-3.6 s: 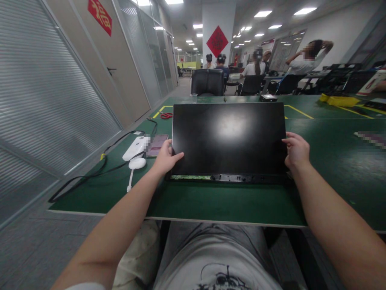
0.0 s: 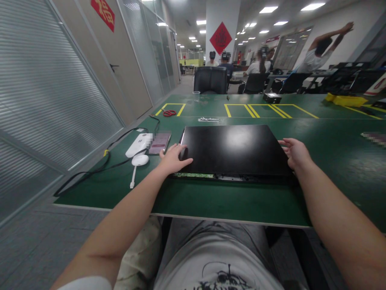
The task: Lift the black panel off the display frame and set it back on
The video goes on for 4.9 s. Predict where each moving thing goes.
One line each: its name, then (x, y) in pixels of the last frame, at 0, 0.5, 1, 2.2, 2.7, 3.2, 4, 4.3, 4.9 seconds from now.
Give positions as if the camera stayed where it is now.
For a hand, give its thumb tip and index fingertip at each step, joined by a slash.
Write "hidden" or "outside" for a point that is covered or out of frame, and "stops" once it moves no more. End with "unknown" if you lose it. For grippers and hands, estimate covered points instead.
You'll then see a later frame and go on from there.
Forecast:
black flat screen panel: (230, 149) (230, 151) (230, 150) (230, 150) (230, 149) (230, 150) (235, 141) stops
left hand: (192, 160)/(189, 149) (192, 160)/(188, 150) (192, 159)/(189, 151) (192, 159)/(189, 149) (195, 163)/(191, 150) (195, 161)/(192, 151) (180, 142)/(186, 146) stops

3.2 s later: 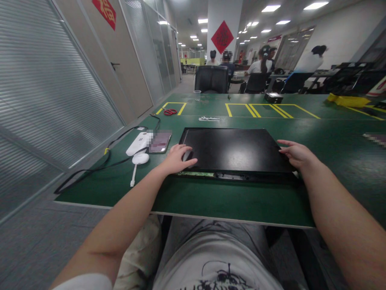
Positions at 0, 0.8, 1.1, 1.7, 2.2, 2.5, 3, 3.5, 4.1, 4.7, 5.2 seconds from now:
black flat screen panel: (231, 149) (236, 141) (236, 141) (237, 140) (237, 140) (237, 140) (236, 140) (237, 141) (232, 148) (230, 149) (229, 150)
left hand: (195, 160)/(192, 150) (181, 141)/(186, 144) (180, 140)/(186, 144) (181, 140)/(186, 145) (181, 140)/(186, 144) (180, 140)/(186, 145) (181, 140)/(186, 145) (187, 154)/(188, 147) (189, 156)/(189, 150) stops
right hand: (279, 154)/(277, 142) (289, 142)/(284, 126) (293, 142)/(284, 124) (293, 141)/(284, 123) (295, 140)/(286, 122) (297, 140)/(287, 123) (292, 140)/(282, 124) (290, 143)/(280, 128) (284, 146)/(280, 140) (280, 146)/(278, 140) (281, 145)/(278, 144)

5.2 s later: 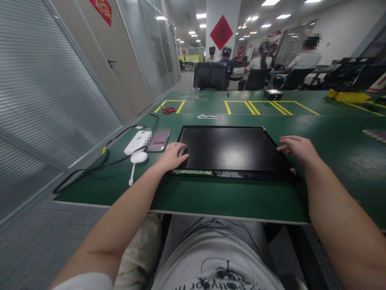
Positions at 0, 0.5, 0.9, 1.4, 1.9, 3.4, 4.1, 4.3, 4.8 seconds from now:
left hand: (187, 155)/(187, 148) (186, 154)/(186, 147) (177, 151)/(178, 145) (176, 151)/(179, 147) (173, 154)/(180, 148) (175, 150)/(180, 145) (180, 143)/(174, 137) (184, 143)/(177, 136) (186, 148)/(184, 142)
right hand: (280, 142)/(277, 141) (283, 143)/(280, 142) (279, 146)/(277, 146) (280, 152)/(274, 147) (283, 156)/(273, 148) (282, 154)/(274, 146) (279, 153)/(274, 147) stops

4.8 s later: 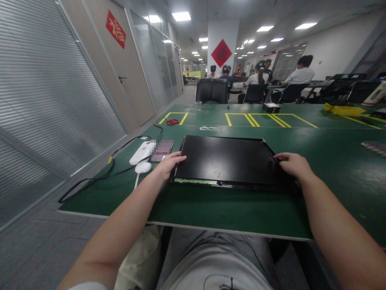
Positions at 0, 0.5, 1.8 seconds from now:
black flat screen panel: (226, 159) (225, 158) (232, 145)
left hand: (189, 158)/(187, 153) (188, 159)/(184, 151) (179, 148)/(179, 139)
right hand: (280, 165)/(273, 159) (278, 163)/(273, 158) (287, 145)/(278, 142)

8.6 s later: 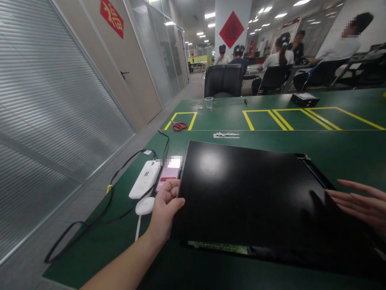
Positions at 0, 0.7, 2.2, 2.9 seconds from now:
black flat screen panel: (253, 196) (255, 191) (261, 193) (261, 192)
left hand: (188, 200)/(182, 188) (183, 195)/(179, 181) (202, 202)/(196, 189) (201, 199)/(196, 191)
right hand: (352, 196)/(341, 184) (357, 186)/(338, 182) (329, 187)/(325, 186) (326, 192)/(321, 188)

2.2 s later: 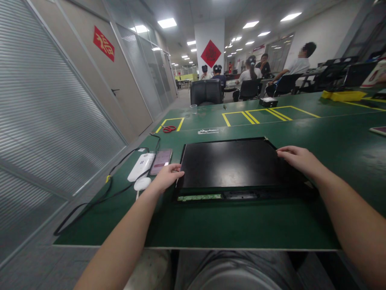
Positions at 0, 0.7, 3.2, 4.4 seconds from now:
left hand: (187, 174)/(183, 167) (187, 175)/(183, 171) (185, 175)/(182, 166) (181, 167)/(181, 160)
right hand: (277, 153)/(277, 154) (276, 157)/(276, 157) (289, 150)/(287, 151) (287, 156)/(285, 157)

